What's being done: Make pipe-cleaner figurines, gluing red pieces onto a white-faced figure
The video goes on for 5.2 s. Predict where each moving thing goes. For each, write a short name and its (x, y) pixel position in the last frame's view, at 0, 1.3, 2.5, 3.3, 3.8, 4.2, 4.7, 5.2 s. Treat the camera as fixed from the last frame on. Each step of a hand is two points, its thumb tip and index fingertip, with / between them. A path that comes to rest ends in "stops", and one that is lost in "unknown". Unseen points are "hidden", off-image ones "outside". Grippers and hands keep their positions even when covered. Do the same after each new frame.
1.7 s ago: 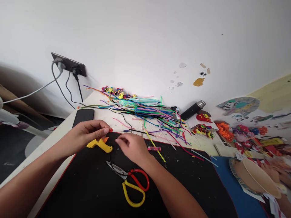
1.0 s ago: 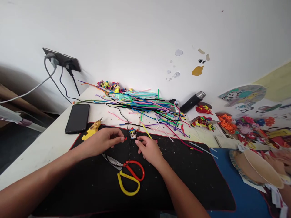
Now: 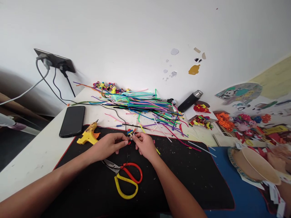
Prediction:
white-faced pipe-cleaner figurine: (131, 134) (149, 127) (147, 128) stops
small red pipe-cleaner piece: (130, 143) (139, 124) (142, 125) stops
left hand: (131, 142)/(127, 146) (141, 124)/(137, 129) (142, 125)/(140, 131) (143, 126)/(139, 131) (144, 126)/(139, 131) (144, 126)/(139, 131) (144, 125)/(139, 131) (144, 123)/(139, 130)
right hand: (131, 136)/(133, 139) (152, 129)/(153, 140) (149, 130)/(152, 140) (148, 131)/(150, 139) stops

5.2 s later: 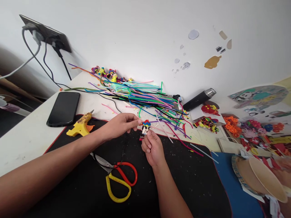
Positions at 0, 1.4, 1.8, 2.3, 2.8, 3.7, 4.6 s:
white-faced pipe-cleaner figurine: (146, 127) (141, 128) stops
small red pipe-cleaner piece: (142, 123) hidden hidden (137, 125) (136, 127) stops
left hand: (145, 121)/(138, 128) (145, 125)/(143, 119) (145, 126)/(143, 120) (141, 124)/(138, 124) (138, 129)/(136, 129) (137, 129)/(135, 129) (139, 126)/(134, 130)
right hand: (148, 130)/(149, 138) (142, 133)/(140, 135) (141, 133)/(140, 136) (142, 133)/(141, 135) (140, 133)/(139, 134) stops

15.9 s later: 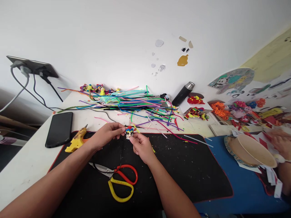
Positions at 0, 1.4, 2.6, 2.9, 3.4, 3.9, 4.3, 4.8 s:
left hand: (128, 129)/(125, 133) (128, 129)/(125, 135) (126, 129)/(123, 136) (127, 129)/(123, 135) (127, 129)/(121, 135) (127, 137)/(123, 137) stops

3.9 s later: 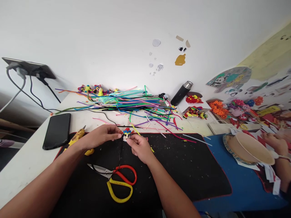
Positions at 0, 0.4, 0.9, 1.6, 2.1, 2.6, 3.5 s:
left hand: (125, 137)/(121, 138) (125, 134)/(120, 138) (125, 135)/(121, 137) (121, 126)/(119, 129) (123, 144)/(128, 124) (124, 142)/(131, 127) (125, 139)/(129, 129)

